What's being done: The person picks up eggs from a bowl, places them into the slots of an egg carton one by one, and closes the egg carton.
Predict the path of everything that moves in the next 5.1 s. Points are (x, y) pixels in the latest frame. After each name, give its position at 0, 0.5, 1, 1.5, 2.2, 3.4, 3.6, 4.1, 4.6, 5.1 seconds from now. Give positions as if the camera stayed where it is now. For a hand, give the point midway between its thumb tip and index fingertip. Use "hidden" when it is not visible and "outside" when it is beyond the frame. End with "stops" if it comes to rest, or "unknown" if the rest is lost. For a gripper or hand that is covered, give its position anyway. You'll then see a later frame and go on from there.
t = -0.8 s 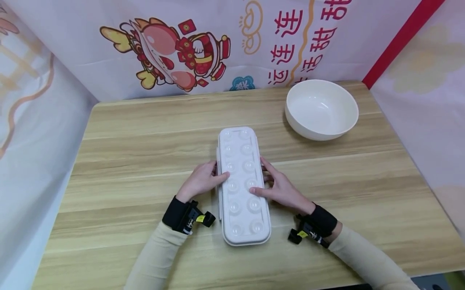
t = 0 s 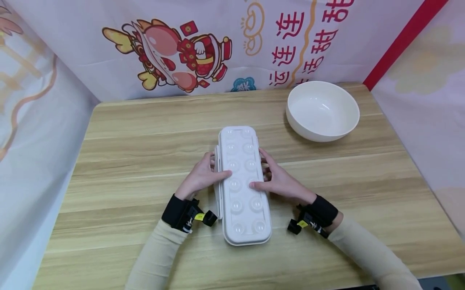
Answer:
left hand: (221, 162) (220, 161) (222, 161) (223, 162) (224, 163) (221, 159) (216, 155) (216, 154) (229, 159) (231, 161)
right hand: (251, 164) (250, 153) stops

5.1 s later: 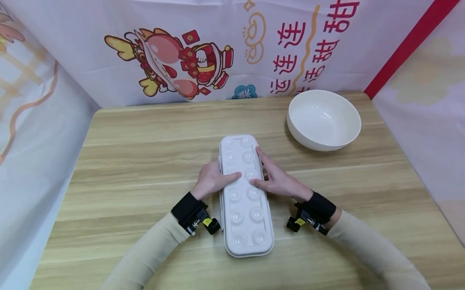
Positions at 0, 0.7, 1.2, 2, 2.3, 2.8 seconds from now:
left hand: (231, 169) (229, 195) (238, 191) (230, 176) stops

